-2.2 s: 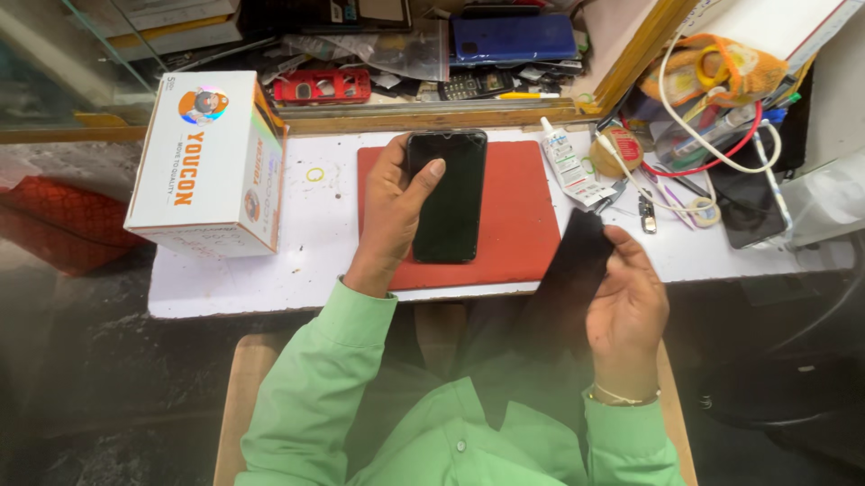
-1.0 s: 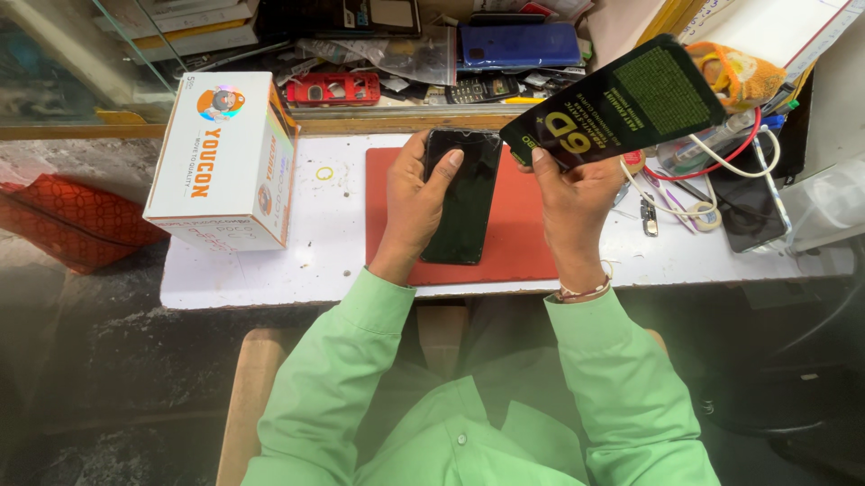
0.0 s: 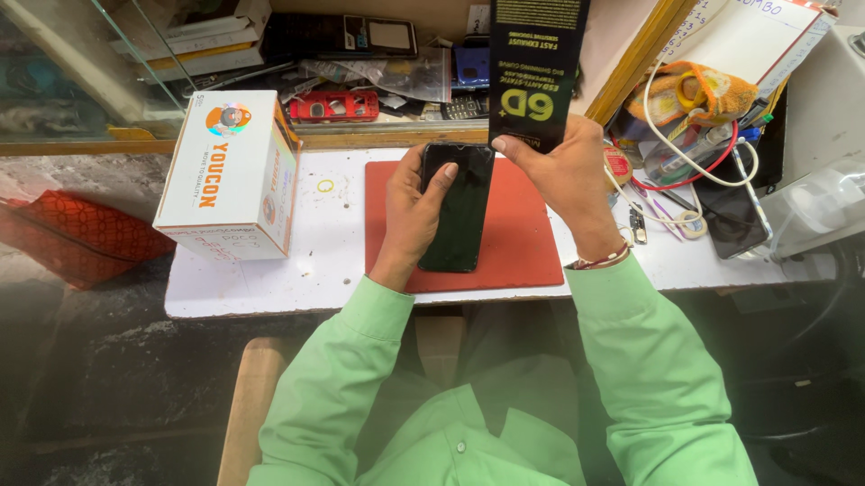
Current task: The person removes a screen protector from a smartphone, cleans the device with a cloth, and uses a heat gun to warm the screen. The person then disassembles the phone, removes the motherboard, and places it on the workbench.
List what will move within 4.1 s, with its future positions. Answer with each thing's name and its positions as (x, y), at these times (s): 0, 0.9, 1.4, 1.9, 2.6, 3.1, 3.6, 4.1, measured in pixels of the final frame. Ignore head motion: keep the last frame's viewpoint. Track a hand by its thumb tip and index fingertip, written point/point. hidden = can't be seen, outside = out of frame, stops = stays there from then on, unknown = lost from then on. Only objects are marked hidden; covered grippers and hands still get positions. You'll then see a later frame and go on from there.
black smartphone with cracked screen: (456, 208) (425, 256) (402, 273) (390, 235) (396, 233) (396, 222) (391, 216) (382, 213)
black 6D screen protector card: (535, 65) (522, 276) (457, 252) (466, 150) (463, 122) (442, 91) (454, 114) (446, 181)
left hand: (452, 166)/(450, 142) (421, 211)/(410, 190) (407, 225)/(398, 212) (398, 184)/(388, 169) (404, 182)/(392, 167) (403, 174)/(391, 158) (397, 169)/(386, 152) (378, 169)/(363, 154)
right hand: (498, 140)/(504, 122) (575, 259)/(588, 240) (457, 253)/(458, 233) (436, 175)/(444, 163) (437, 162)/(443, 156) (433, 154)/(437, 139) (431, 152)/(436, 142) (450, 216)/(476, 178)

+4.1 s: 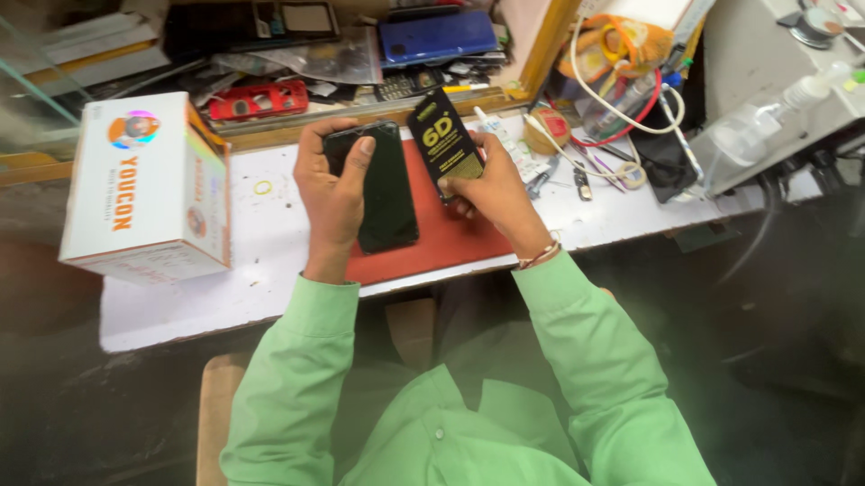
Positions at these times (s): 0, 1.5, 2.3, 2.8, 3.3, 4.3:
black 6D screen protector card: (445, 142) (417, 167) stops
left hand: (368, 142)/(350, 128) (381, 133)/(365, 118) (371, 133)/(359, 116) (378, 131)/(364, 113) stops
right hand: (444, 184)/(463, 143) (583, 259)/(576, 252) (416, 121)/(415, 115) (413, 114)/(411, 112) (413, 111)/(410, 109) (414, 107)/(415, 108)

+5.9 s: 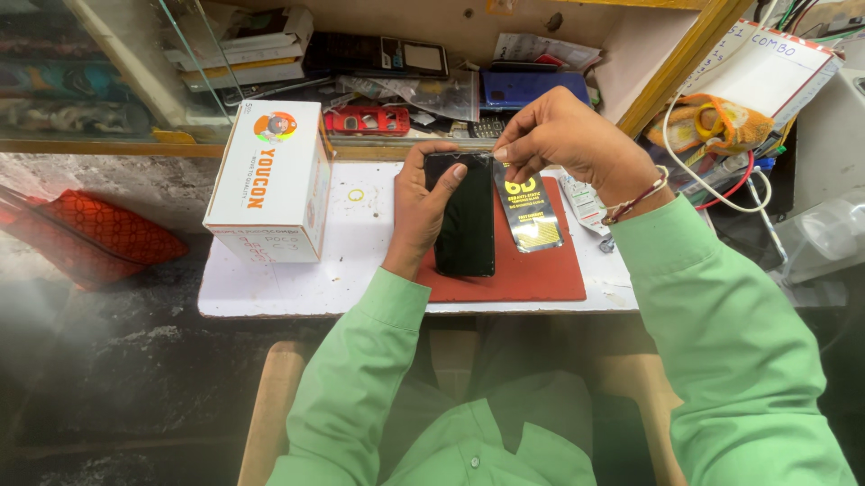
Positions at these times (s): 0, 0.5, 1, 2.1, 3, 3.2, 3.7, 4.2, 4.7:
left hand: (463, 168)/(455, 149) (447, 161)/(442, 147) (433, 154)/(433, 142) (441, 159)/(442, 143) (440, 157)/(439, 142) (441, 157)/(440, 143) (439, 154)/(439, 141) (436, 153)/(435, 142) (427, 158)/(426, 145)

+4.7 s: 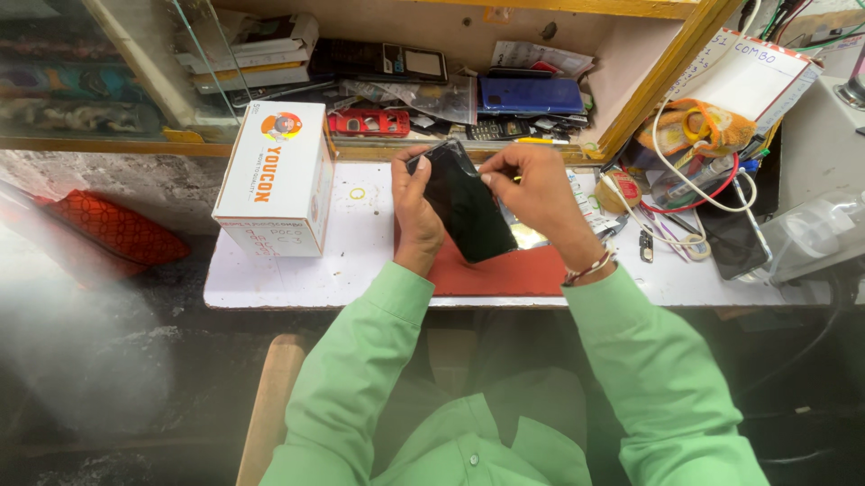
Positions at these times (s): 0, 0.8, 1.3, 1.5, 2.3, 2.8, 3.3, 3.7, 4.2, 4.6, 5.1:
black smartphone with cracked screen: (462, 201) (447, 216) (440, 228) (442, 227) (457, 230) (463, 229) (459, 232) (460, 233) (469, 234) (467, 232) (462, 236)
black 6D screen protector card: (523, 205) (523, 205) (523, 205) (523, 205) (523, 205) (523, 205) (523, 205) (523, 205) (515, 195) (453, 169) (428, 178)
left hand: (425, 162)/(425, 150) (421, 204)/(418, 180) (424, 226)/(414, 213) (428, 224)/(415, 202) (448, 227)/(427, 204) (452, 225)/(420, 208) (448, 229)/(415, 213) (447, 229)/(416, 215) (453, 229)/(423, 214) (453, 225)/(424, 212) (457, 225)/(434, 201)
right hand: (488, 178)/(485, 174) (458, 190)/(458, 185) (447, 205)/(445, 205) (453, 205)/(450, 204) (455, 203)/(447, 201) (544, 214)/(549, 203) (696, 264)/(700, 263) (602, 240)/(612, 232) (515, 208)/(530, 190) (479, 183)/(482, 170) (459, 187)/(465, 172)

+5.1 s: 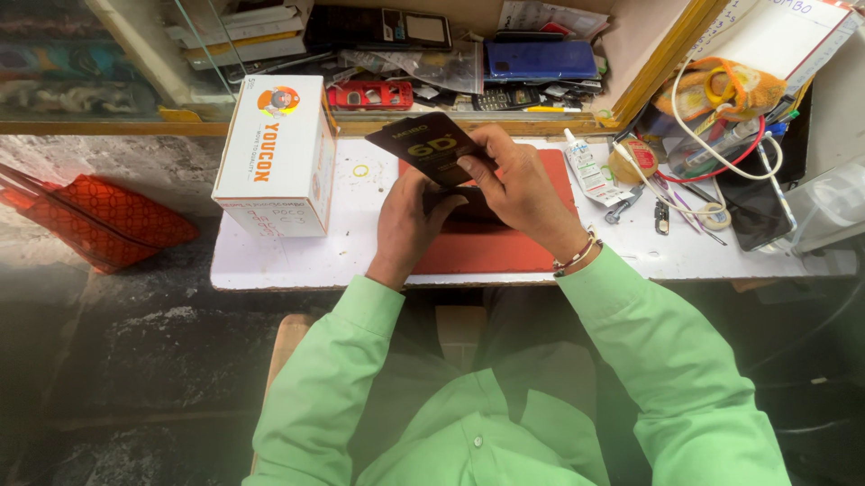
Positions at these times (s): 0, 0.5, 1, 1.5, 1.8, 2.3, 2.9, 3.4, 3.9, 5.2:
black 6D screen protector card: (430, 150) (426, 137) (435, 128) (425, 124) (449, 157) (442, 145) (446, 137) (431, 143) (431, 146) (407, 129)
left hand: (461, 199)/(438, 174) (458, 199)/(431, 182) (457, 199)/(427, 186) (457, 197)/(429, 184) (455, 195)/(431, 182) (454, 195)/(429, 182) (455, 194)/(431, 181) (455, 195)/(428, 182) (456, 195)/(428, 178) (446, 190)/(412, 176)
right hand: (463, 159)/(469, 143) (456, 176)/(459, 144) (452, 171)/(454, 135) (448, 174)/(442, 139) (456, 179)/(455, 151) (450, 177)/(455, 161) (464, 178)/(474, 155) (456, 172)/(455, 150) (454, 174)/(454, 157) (435, 173)/(450, 138)

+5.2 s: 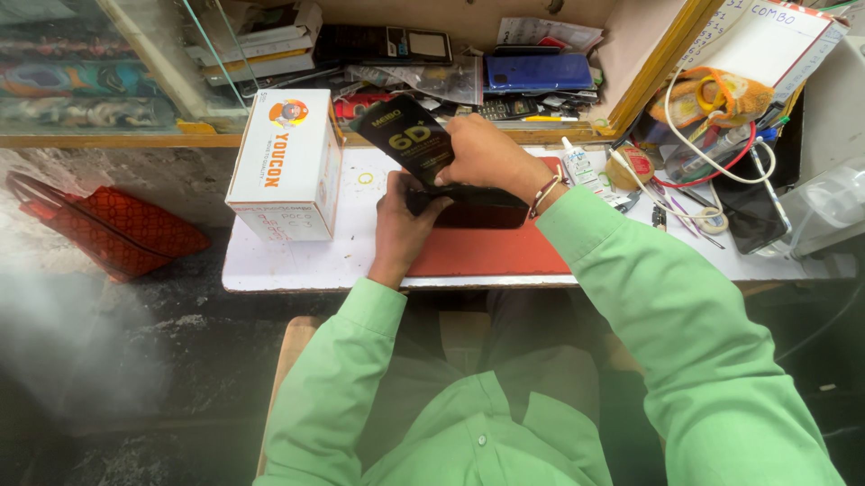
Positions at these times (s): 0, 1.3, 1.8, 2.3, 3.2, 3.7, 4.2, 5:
black 6D screen protector card: (409, 140) (404, 134) (406, 141) (424, 141) (447, 141) (452, 140) (471, 137) (511, 149)
right hand: (438, 183)/(452, 149) (431, 186)/(448, 155) (437, 180)/(457, 159) (446, 185)/(456, 157) (458, 185)/(472, 158) (472, 187)/(486, 160) (479, 170)/(487, 152) (516, 157)/(516, 146)

